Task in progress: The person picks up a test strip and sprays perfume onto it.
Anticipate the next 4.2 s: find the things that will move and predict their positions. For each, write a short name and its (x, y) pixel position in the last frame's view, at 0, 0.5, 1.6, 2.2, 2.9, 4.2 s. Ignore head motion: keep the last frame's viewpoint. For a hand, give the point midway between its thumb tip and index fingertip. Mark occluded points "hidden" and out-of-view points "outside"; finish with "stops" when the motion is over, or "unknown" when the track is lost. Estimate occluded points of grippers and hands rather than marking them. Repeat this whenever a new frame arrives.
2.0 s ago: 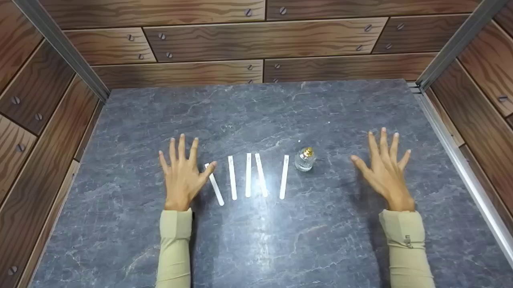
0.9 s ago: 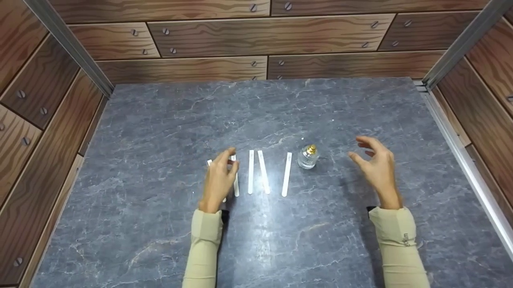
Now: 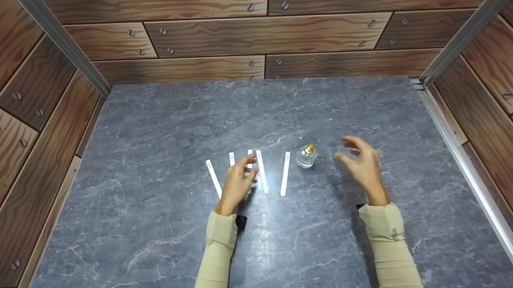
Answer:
white paper test strip: (285, 174) (285, 174) (285, 174) (285, 174) (286, 166) (271, 151)
left hand: (264, 166) (272, 168) (281, 179) (292, 183) (282, 177) (277, 172)

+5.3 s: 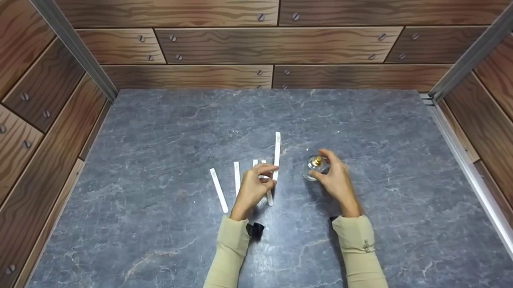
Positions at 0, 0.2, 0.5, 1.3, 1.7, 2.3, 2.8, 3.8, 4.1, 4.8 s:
glass perfume bottle with gold sprayer: (315, 167) (316, 165) (316, 165) (321, 164) (319, 165) (319, 161) (325, 160) (331, 159) (339, 158) (342, 158)
white paper test strip: (277, 156) (273, 155) (276, 155) (278, 156) (279, 156) (285, 157) (286, 158) (283, 156) (281, 157) (298, 156)
left hand: (282, 177) (281, 176) (282, 176) (283, 178) (284, 178) (287, 178) (288, 180) (285, 178) (283, 179) (301, 177)
right hand: (320, 165) (319, 166) (319, 166) (332, 150) (323, 154) (318, 156) (325, 154) (329, 153) (337, 153) (341, 153)

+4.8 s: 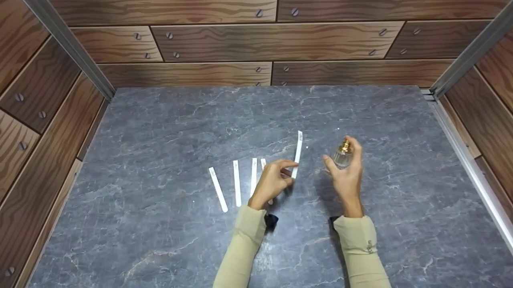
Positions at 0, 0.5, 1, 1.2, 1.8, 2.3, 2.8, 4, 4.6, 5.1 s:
white paper test strip: (297, 154) (312, 156) (320, 152) stops
white paper test strip: (264, 164) (264, 164) (264, 164) (264, 164) (264, 164) (264, 164) (264, 164) (264, 164) (264, 164) (268, 179)
left hand: (301, 175) (315, 175) (323, 167) (326, 165) (317, 161) (304, 160) (287, 165) (270, 183) (272, 186) (273, 188)

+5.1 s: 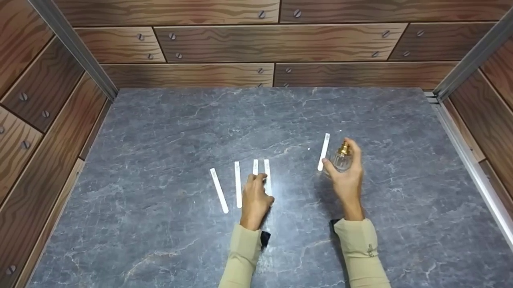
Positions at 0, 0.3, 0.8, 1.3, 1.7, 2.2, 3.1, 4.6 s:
glass perfume bottle with gold sprayer: (341, 158) (339, 159) (339, 158) (339, 159) (335, 159) (336, 161) (340, 160) (351, 161)
white paper test strip: (269, 182) (272, 181) (278, 179) (278, 168) (285, 160) (288, 161) (287, 161) (284, 154)
left hand: (274, 189) (273, 189) (277, 194) (282, 187) (288, 181) (292, 182) (292, 182) (289, 176)

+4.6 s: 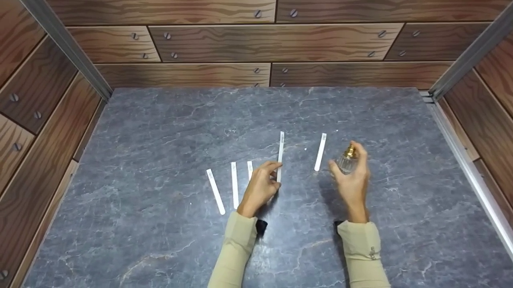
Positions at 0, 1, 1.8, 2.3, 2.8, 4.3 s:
white paper test strip: (281, 157) (294, 150) (300, 148) (300, 147) (302, 147) (296, 146)
left hand: (286, 177) (299, 170) (306, 166) (309, 165) (309, 165) (297, 160)

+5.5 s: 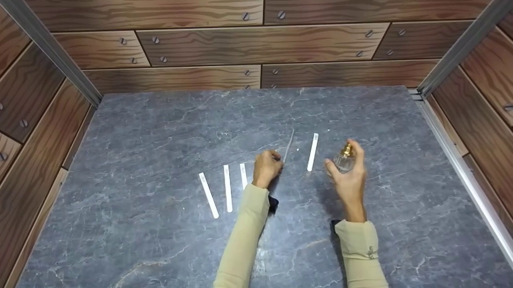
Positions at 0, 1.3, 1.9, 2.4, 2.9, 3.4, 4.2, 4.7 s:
left hand: (288, 165) (267, 167) (250, 178) (246, 185) (251, 190) (251, 189) (252, 190) (256, 194)

